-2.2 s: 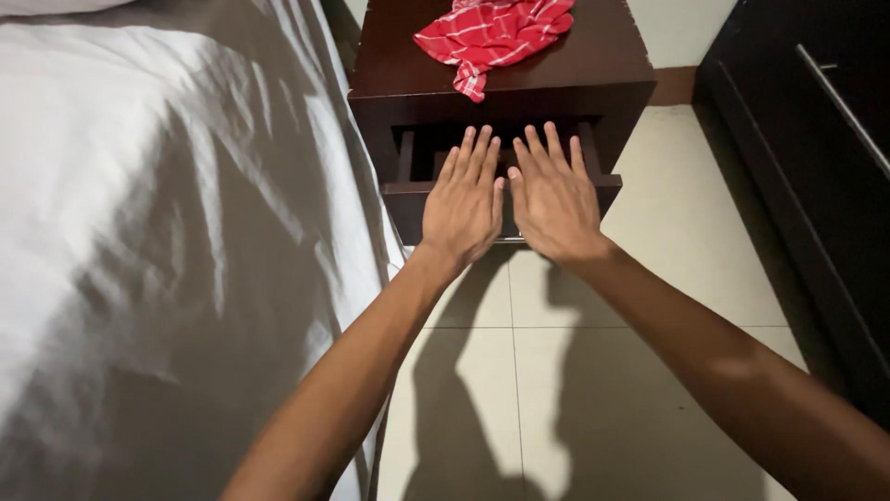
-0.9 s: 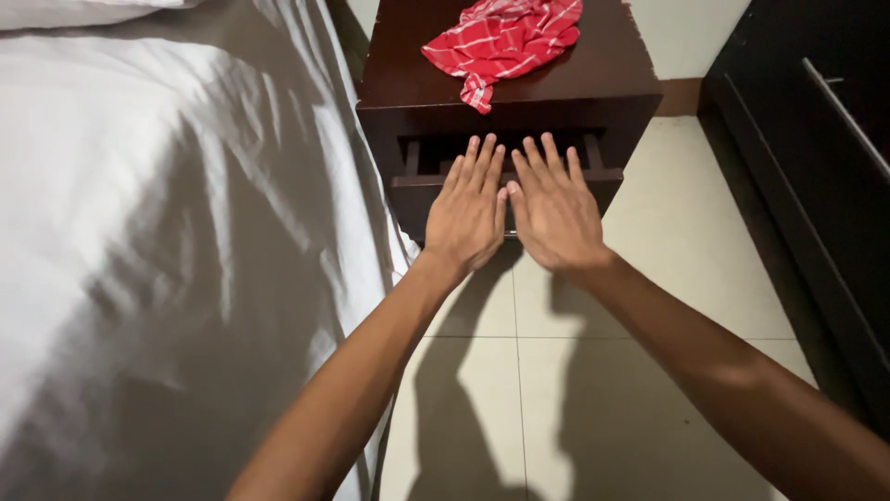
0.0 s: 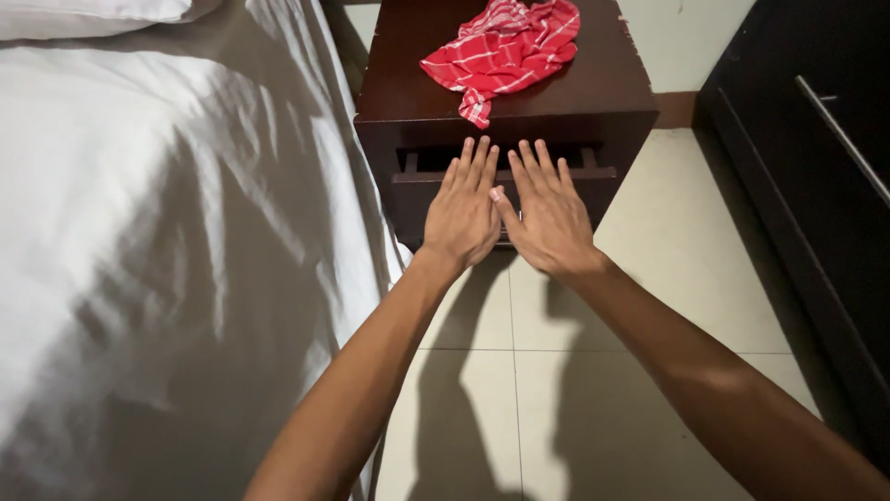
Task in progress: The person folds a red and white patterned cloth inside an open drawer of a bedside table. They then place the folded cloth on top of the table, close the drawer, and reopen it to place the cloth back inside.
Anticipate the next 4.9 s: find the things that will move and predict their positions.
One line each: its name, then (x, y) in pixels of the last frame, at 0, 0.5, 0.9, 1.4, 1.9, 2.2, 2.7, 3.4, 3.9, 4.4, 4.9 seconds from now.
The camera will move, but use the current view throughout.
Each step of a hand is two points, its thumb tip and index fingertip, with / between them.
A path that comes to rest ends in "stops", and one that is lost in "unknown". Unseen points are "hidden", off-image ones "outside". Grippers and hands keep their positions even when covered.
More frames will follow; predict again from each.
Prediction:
dark wooden drawer with metal handle: (503, 199) (503, 203) (506, 200) (503, 185) (501, 190) (503, 183) (505, 177) (496, 172) stops
left hand: (497, 193)/(491, 148) (494, 198)/(491, 156) (490, 213)/(487, 170) (491, 191)/(486, 148) (487, 203)/(482, 158) (487, 210)/(484, 163) (491, 199)/(486, 155) (491, 219)/(483, 179) (497, 257)/(492, 224) (492, 259)/(485, 228) (490, 255)/(485, 226)
right hand: (495, 195)/(515, 151) (493, 201)/(517, 157) (491, 216)/(516, 168) (491, 193)/(516, 146) (487, 203)/(512, 152) (487, 210)/(512, 158) (491, 199)/(515, 150) (496, 223)/(515, 175) (496, 255)/(504, 215) (491, 254)/(500, 224) (491, 252)/(500, 225)

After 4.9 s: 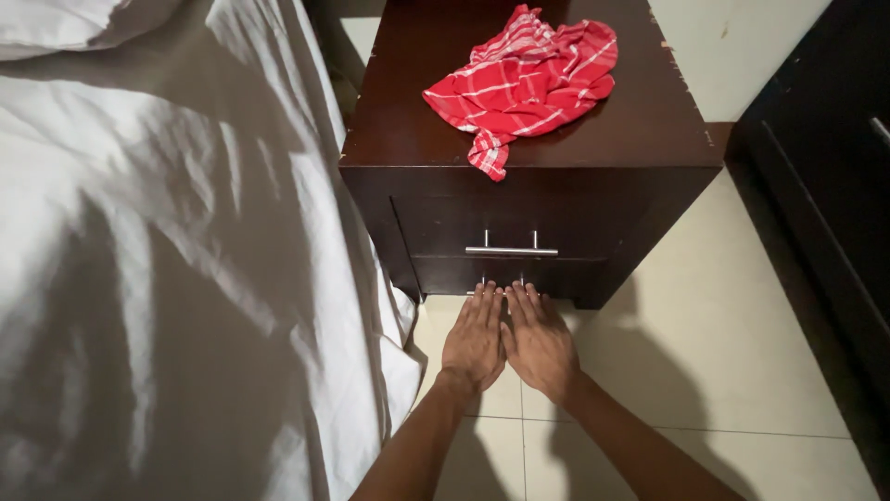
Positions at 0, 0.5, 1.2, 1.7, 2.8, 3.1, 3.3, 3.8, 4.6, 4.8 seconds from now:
dark wooden drawer with metal handle: (506, 278) (507, 287) (508, 298) (508, 307) (508, 317) (511, 324) (513, 324) (512, 325) (514, 333) (514, 333)
left hand: (503, 328)/(497, 290) (505, 350)/(499, 306) (507, 371)/(500, 323) (512, 390)/(505, 339) (508, 391)/(506, 328) (507, 351)/(499, 302) (515, 351)/(501, 302) (507, 365)/(498, 311) (510, 367)/(506, 315) (512, 349)/(503, 299)
right hand: (504, 325)/(515, 289) (506, 345)/(516, 306) (508, 365)/(517, 323) (509, 379)/(517, 337) (507, 373)/(517, 323) (514, 352)/(526, 299) (518, 349)/(532, 299) (513, 360)/(531, 310) (519, 361)/(536, 313) (518, 341)/(534, 297)

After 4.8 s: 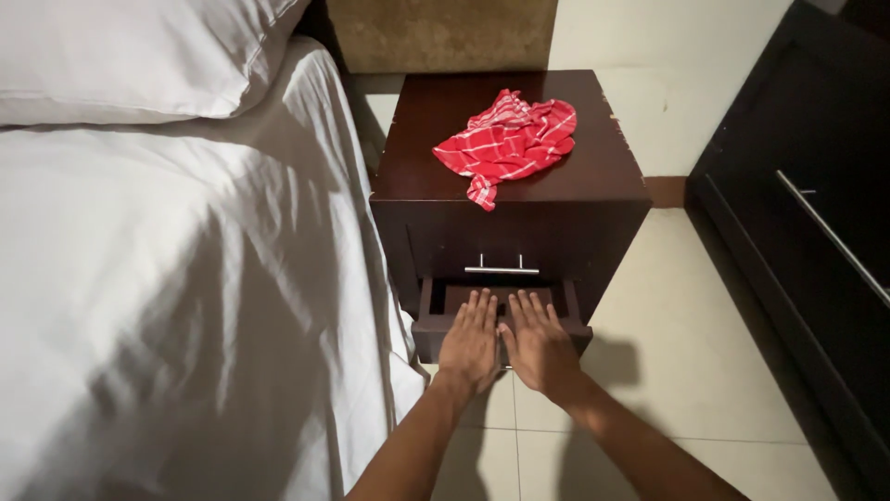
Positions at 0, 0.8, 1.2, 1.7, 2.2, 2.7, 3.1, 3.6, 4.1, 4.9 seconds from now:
dark wooden drawer with metal handle: (501, 326) (501, 331) (504, 334) (498, 332) (500, 334) (500, 345) (500, 344) (498, 334) (501, 345) (501, 350)
right hand: (503, 327)/(516, 295) (502, 337)/(513, 310) (506, 346)/(516, 317) (503, 318)/(511, 290) (505, 322)/(512, 297) (506, 337)/(513, 311) (500, 332)/(514, 302) (501, 318)/(519, 287) (502, 336)/(519, 304) (499, 320)/(516, 291)

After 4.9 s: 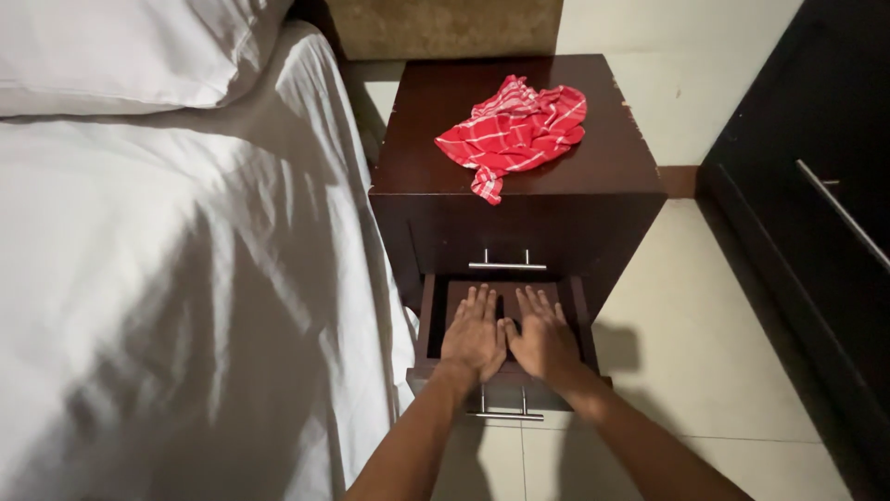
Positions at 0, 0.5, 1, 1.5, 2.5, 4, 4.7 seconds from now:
dark wooden drawer with metal handle: (508, 351) (507, 344) (507, 362) (508, 360) (507, 369) stops
left hand: (503, 320)/(490, 290) (500, 314)/(491, 285) (504, 340)/(492, 307) (503, 328)/(492, 294) (507, 350)/(495, 315) (504, 350)/(493, 317) (503, 305)/(501, 260)
right hand: (506, 319)/(523, 288) (506, 317)/(523, 286) (506, 340)/(520, 310) (506, 327)/(525, 294) (510, 348)/(523, 318) (505, 350)/(516, 317) (504, 310)/(513, 266)

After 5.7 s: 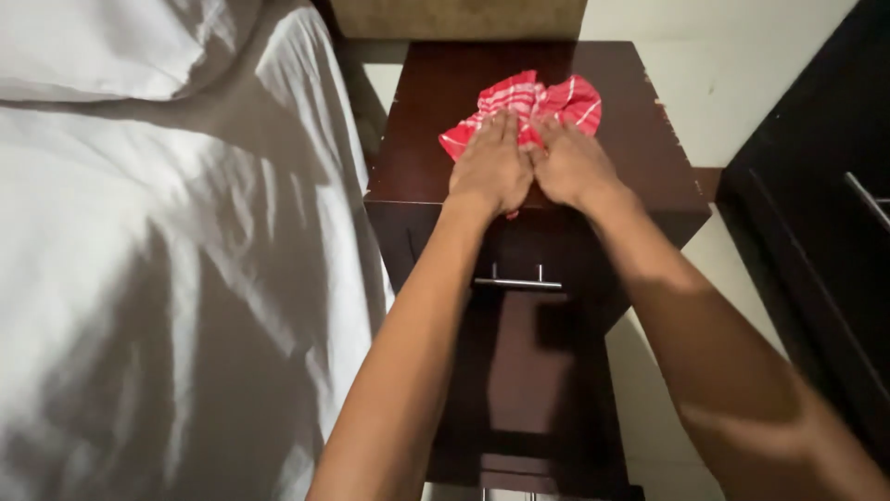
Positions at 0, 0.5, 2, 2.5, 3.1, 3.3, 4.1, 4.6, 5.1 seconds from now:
red and white checked cloth: (523, 128) (529, 190) (512, 346) (512, 354) (512, 372) (514, 372) (495, 346) (509, 383) (517, 359)
left hand: (526, 157)/(507, 116) (535, 239)/(512, 184) (506, 340)/(500, 310) (506, 346)/(500, 313) (506, 375)/(500, 338) (508, 367)/(502, 336) (487, 341)/(476, 307) (512, 398)/(493, 347) (517, 362)/(506, 321)
right hand: (527, 153)/(537, 126) (549, 231)/(547, 188) (503, 347)/(526, 311) (503, 351)/(523, 315) (503, 379)/(523, 342) (505, 372)/(528, 340) (490, 346)/(498, 312) (505, 393)/(517, 351) (514, 361)/(533, 325)

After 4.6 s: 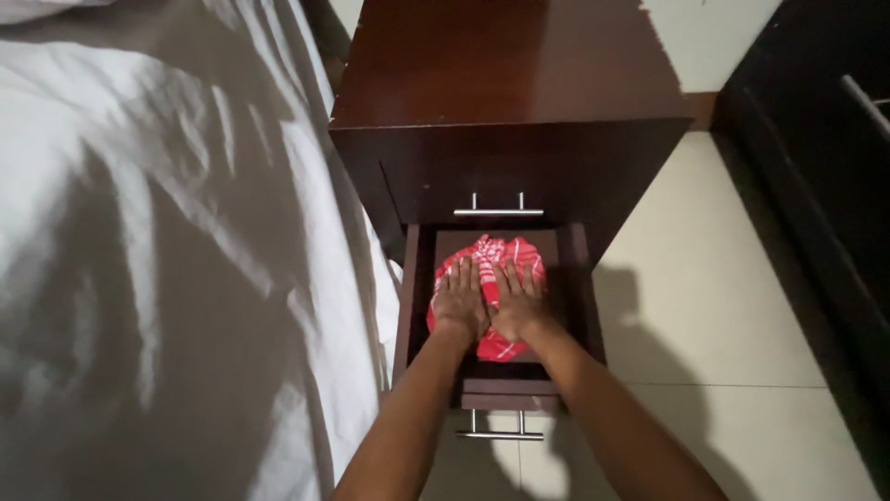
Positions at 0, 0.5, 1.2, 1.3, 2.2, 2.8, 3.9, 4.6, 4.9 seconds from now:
red and white checked cloth: (489, 294) (497, 271) (480, 284) (485, 293) (496, 280) (486, 280) (501, 315) (494, 317) (490, 305)
left hand: (492, 308)/(473, 260) (497, 274)/(486, 234) (472, 288)/(460, 249) (479, 299)/(464, 260) (491, 271)/(486, 239) (484, 273)/(470, 239) (501, 328)/(494, 285) (483, 336)/(478, 292) (490, 310)/(479, 270)
right hand: (486, 303)/(497, 263) (495, 273)/(512, 237) (472, 286)/(483, 251) (478, 299)/(488, 262) (498, 262)/(518, 233) (489, 271)/(504, 241) (502, 329)/(512, 324) (490, 328)/(508, 287) (490, 308)/(508, 266)

